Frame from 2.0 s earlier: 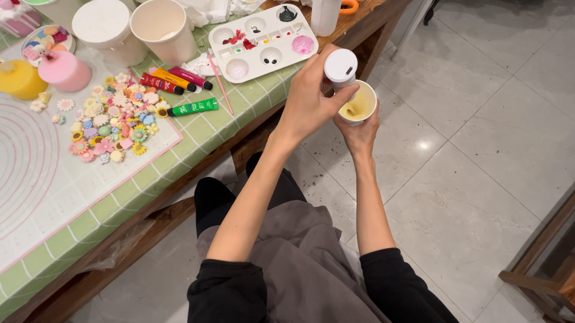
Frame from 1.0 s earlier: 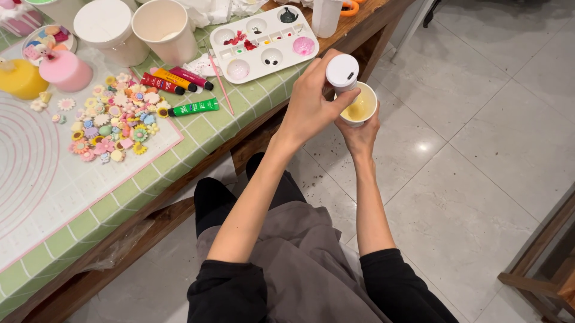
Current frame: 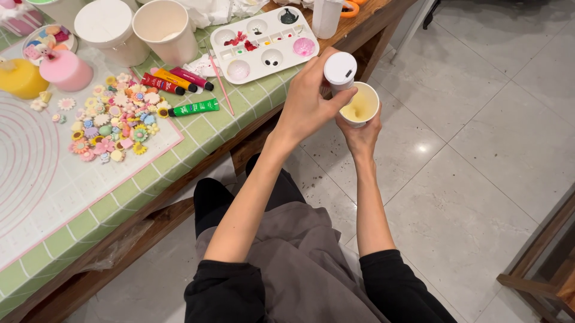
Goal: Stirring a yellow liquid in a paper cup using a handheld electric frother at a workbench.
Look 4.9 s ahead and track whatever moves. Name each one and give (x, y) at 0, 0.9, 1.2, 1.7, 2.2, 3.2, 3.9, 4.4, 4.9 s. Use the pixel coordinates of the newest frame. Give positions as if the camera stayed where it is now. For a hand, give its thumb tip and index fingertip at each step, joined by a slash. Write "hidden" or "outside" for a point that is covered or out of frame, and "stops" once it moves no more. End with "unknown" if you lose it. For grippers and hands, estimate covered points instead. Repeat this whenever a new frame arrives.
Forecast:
left hand: (356, 91)/(344, 60) (361, 95)/(350, 65) (362, 96)/(350, 65) (363, 98)/(351, 68) (363, 98)/(352, 72) (363, 95)/(352, 68) (362, 95)/(352, 66) (365, 98)/(355, 69) (365, 96)/(356, 69)

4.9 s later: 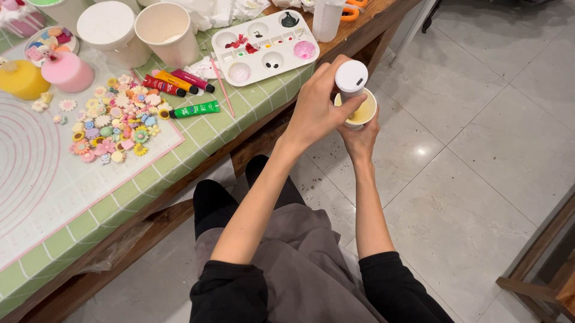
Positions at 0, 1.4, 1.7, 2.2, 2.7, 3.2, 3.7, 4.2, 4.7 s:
white handheld electric frother: (351, 88) (348, 87) (348, 88) (349, 87) (351, 86) (354, 84) (358, 71) (351, 74) (334, 69)
paper cup of yellow liquid: (358, 109) (358, 109) (359, 109) (358, 110) (359, 109) (366, 108) (369, 100) (365, 105) (366, 95)
left hand: (365, 98)/(355, 72) (362, 97)/(353, 68) (363, 98)/(352, 71) (364, 98)/(353, 70) (364, 96)/(354, 70) (367, 96)/(357, 60) (369, 87)/(358, 40) (364, 86)/(355, 52) (349, 82)/(338, 55)
right hand: (331, 117)/(362, 95) (330, 115)/(361, 95) (332, 115)/(363, 96) (331, 117)/(361, 95) (332, 116)/(364, 94) (339, 114)/(371, 96) (342, 106)/(375, 87) (341, 110)/(369, 91) (339, 102)/(366, 84)

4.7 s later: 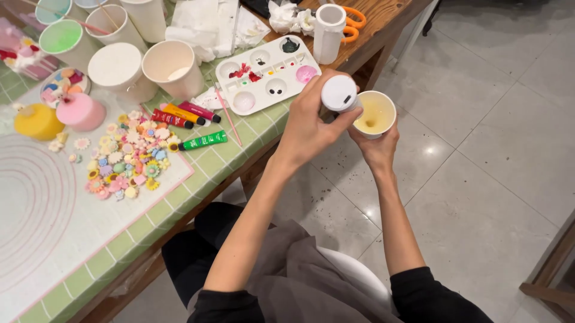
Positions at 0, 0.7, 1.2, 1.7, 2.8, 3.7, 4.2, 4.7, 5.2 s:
white handheld electric frother: (344, 100) (288, 75) (293, 95) (296, 100) (293, 102) (295, 102) (298, 105) stops
paper cup of yellow liquid: (374, 115) (346, 97) (347, 107) (341, 112) (340, 114) stops
left hand: (360, 111)/(347, 85) (307, 88)/(295, 62) (308, 105)/(295, 81) (311, 110)/(300, 87) (309, 111)/(298, 91) (311, 113)/(300, 93) (314, 116)/(304, 94) stops
right hand: (348, 124)/(373, 104) (321, 109)/(348, 85) (324, 120)/(348, 97) (319, 125)/(343, 100) (319, 127)/(342, 104) stops

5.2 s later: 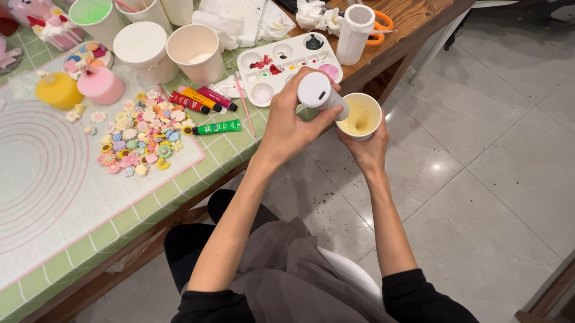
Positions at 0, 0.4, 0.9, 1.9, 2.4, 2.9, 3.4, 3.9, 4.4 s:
white handheld electric frother: (325, 98) (324, 98) (341, 96) (332, 97) (327, 94) stops
paper cup of yellow liquid: (359, 117) (358, 117) (350, 122) stops
left hand: (340, 111)/(332, 88) (339, 111)/(332, 87) (355, 111)/(343, 73) (349, 111)/(333, 75) (343, 108)/(326, 70) (343, 111)/(326, 69) (346, 109)/(331, 78) (344, 109)/(329, 71) (341, 106)/(321, 62)
right hand: (336, 127)/(361, 105) (335, 127)/(361, 105) (324, 132)/(351, 104) stops

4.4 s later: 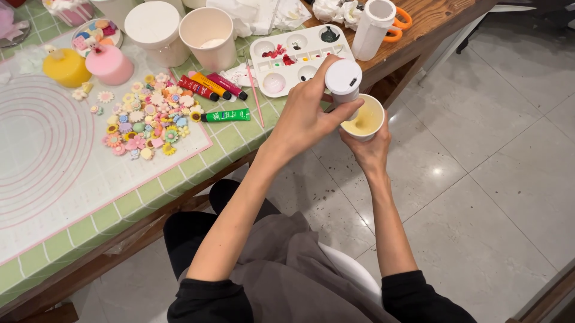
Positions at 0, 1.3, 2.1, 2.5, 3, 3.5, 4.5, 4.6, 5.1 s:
left hand: (361, 104)/(343, 57) (363, 108)/(350, 69) (361, 108)/(348, 69) (363, 107)/(350, 74) (365, 106)/(353, 74) (359, 106)/(345, 65) stops

